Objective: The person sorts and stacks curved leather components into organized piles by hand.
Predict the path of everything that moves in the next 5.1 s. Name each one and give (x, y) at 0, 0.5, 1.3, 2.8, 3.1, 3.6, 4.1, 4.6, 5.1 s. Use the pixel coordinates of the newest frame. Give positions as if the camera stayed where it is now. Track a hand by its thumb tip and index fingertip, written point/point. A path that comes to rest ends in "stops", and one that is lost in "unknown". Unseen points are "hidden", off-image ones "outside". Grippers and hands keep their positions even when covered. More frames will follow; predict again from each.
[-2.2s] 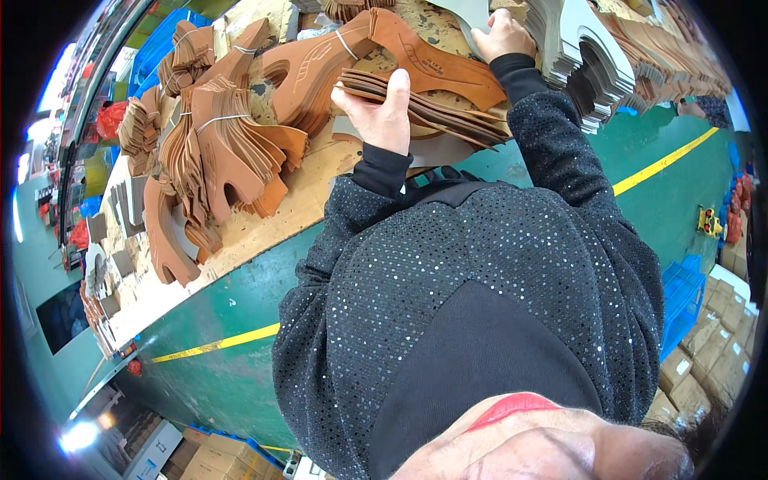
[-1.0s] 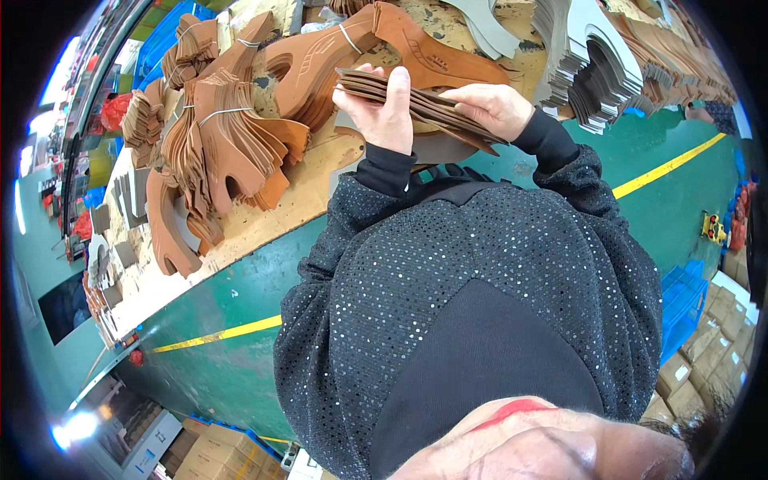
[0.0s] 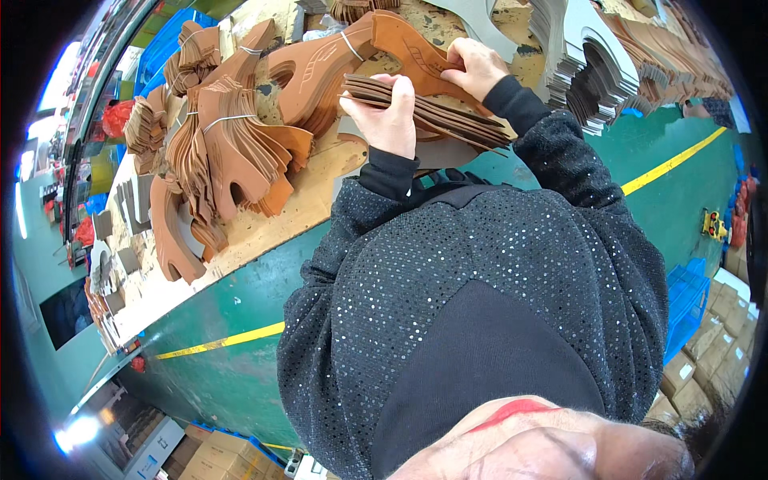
brown curved leather piece: (425, 61) (420, 88) hidden hidden hidden hidden hidden hidden hidden
brown curved leather piece: hidden (430, 60) (430, 60) (430, 60) (427, 62) (419, 89) (429, 105) hidden hidden
right hand: (445, 68)/(455, 55) (442, 95)/(439, 85) (475, 36)/(492, 21) (451, 73)/(456, 53) (438, 76)/(450, 53) (435, 90)/(419, 78) (439, 111)/(408, 98) (476, 40)/(493, 26) (491, 46)/(480, 25)

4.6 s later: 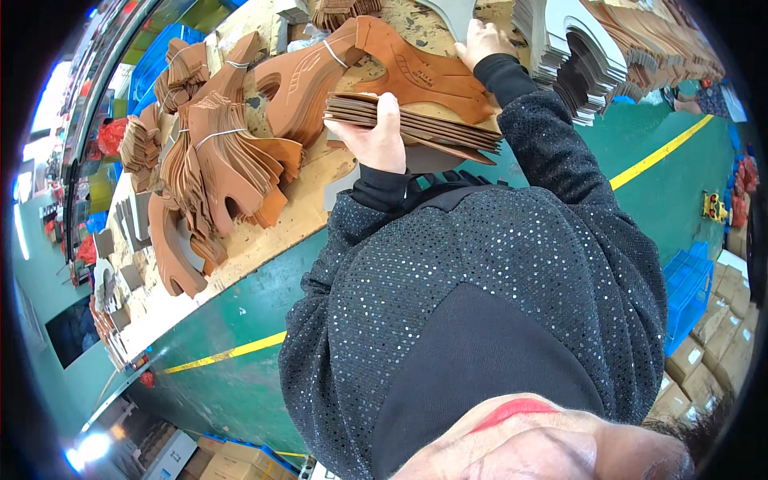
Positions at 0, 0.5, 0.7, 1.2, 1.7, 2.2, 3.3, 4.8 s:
grey Y-shaped piece: (456, 13) (453, 13) (391, 79) (400, 81) (402, 86) (400, 97) hidden hidden
left hand: (383, 95)/(353, 97) (387, 97)/(353, 93) (386, 98)/(345, 90) (388, 103)/(349, 97) (383, 112)/(356, 108) (386, 108)/(349, 108) (390, 96)/(358, 96) (390, 103)/(360, 100)
right hand: (460, 38)/(476, 23) (474, 44)/(461, 23) (464, 102)/(438, 89) (469, 115)/(444, 108) (473, 109)/(457, 105) (469, 116)/(458, 109) (424, 72)/(431, 52) (456, 36)/(474, 18)

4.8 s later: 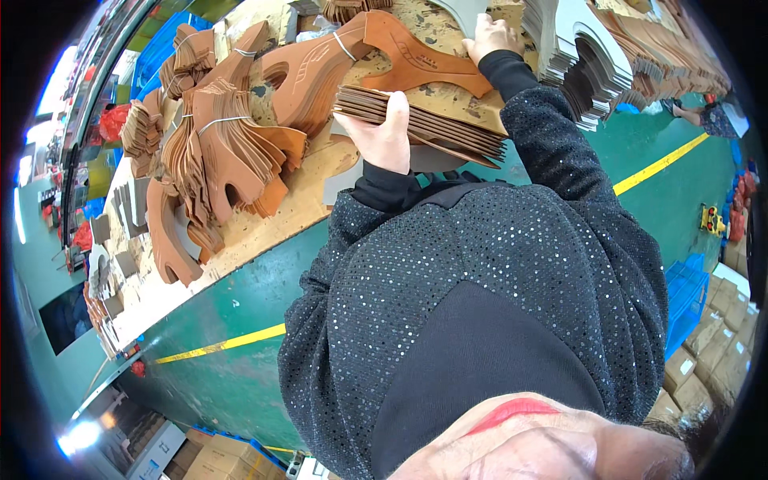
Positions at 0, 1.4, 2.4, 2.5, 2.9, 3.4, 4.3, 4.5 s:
brown curved leather piece: (418, 62) (418, 62) (402, 52) (408, 50) (403, 94) (413, 98) hidden hidden
left hand: (398, 97)/(368, 93) (398, 96)/(361, 91) (396, 92)/(368, 91) (400, 90)/(373, 89) (389, 94)/(356, 88) (392, 90)/(356, 81) (395, 90)/(359, 86) (397, 88)/(367, 89)
right hand: (465, 37)/(484, 20) (460, 101)/(455, 88) (419, 58)/(428, 48) (426, 51)/(434, 44) (423, 103)/(401, 89) (424, 108)/(403, 99) (467, 25)/(470, 24) (468, 25)/(479, 20)

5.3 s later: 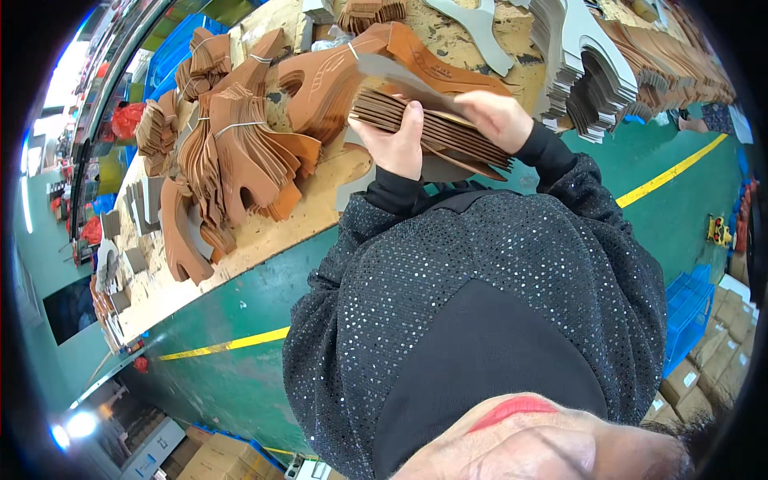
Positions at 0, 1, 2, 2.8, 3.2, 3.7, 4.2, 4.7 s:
stack of brown and grey leather pieces: (432, 131) (431, 136) (433, 137) (434, 134) (433, 138) (435, 134) (425, 129) (434, 96)
brown curved leather piece: (432, 70) (432, 70) (427, 115) (440, 115) hidden hidden hidden hidden
grey Y-shaped piece: (478, 23) (478, 23) (478, 23) (477, 18) (425, 109) (436, 116) hidden hidden
left hand: (411, 106)/(376, 96) (408, 107)/(375, 100) (411, 111)/(373, 97) (412, 112)/(369, 99) (413, 113)/(367, 99) (418, 105)/(372, 97) (413, 104)/(378, 97) (424, 70)/(385, 69)
right hand: (470, 107)/(459, 94) (446, 77)/(454, 57) (444, 121)/(424, 106) (488, 40)/(495, 29) (475, 115)/(454, 102) (478, 126)/(463, 121) (440, 162)/(430, 98) (439, 117)/(450, 81)

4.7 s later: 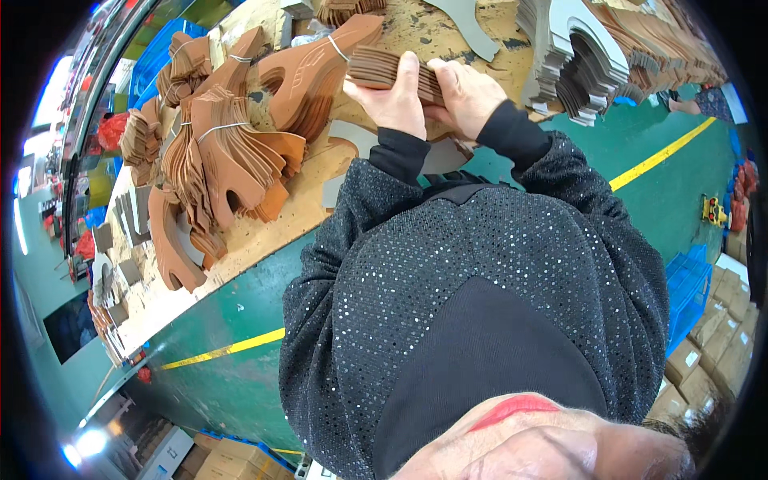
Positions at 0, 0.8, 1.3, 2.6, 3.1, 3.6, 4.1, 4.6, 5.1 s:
stack of brown and grey leather pieces: (420, 83) (417, 75) (410, 74) (423, 66) (419, 68) (419, 66) (389, 75) (396, 66) (395, 75)
thin grey-topped set of leather pieces: (430, 157) (430, 157) (430, 157) (398, 161) (392, 164) (399, 169) (403, 124) (412, 109) (403, 115)
left hand: (408, 56)/(368, 59) (386, 59)/(346, 50) (376, 41)/(359, 35) (398, 191)/(401, 152) (389, 191)/(374, 159) (375, 194)/(377, 162) (381, 127)/(373, 113) (378, 105)/(374, 96) (376, 127)/(381, 111)
right hand: (426, 104)/(436, 67) (430, 98)/(441, 66) (430, 99)/(439, 64) (438, 87)/(452, 64) (433, 90)/(448, 61) (432, 87)/(451, 62) (416, 103)/(425, 69) (416, 96)/(425, 66) (417, 90)/(422, 66)

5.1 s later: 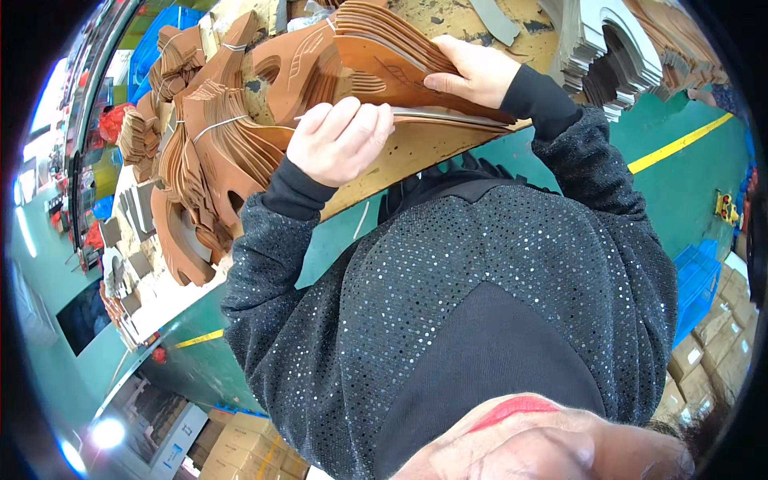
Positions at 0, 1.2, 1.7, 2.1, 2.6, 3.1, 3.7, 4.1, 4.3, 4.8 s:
stack of brown and grey leather pieces: (402, 60) (417, 69) (415, 67) (418, 79) (413, 73) (420, 75) (466, 25) (444, 62) (424, 66) (425, 71)
left hand: (381, 122)/(386, 107) (411, 50)/(350, 41) (412, 48)/(385, 18) (380, 33)/(377, 32) (370, 36)/(379, 30) (384, 37)/(382, 23) (435, 85)/(361, 20) (449, 63)/(388, 16) (414, 48)/(395, 32) (402, 50)/(385, 41)
right hand: (427, 78)/(432, 49) (435, 101)/(443, 48) (426, 102)/(441, 57) (437, 113)/(452, 49) (428, 112)/(445, 65) (430, 111)/(448, 68) (450, 76)/(483, 42) (454, 101)/(486, 67) (449, 100)/(471, 68) (444, 102)/(467, 72)

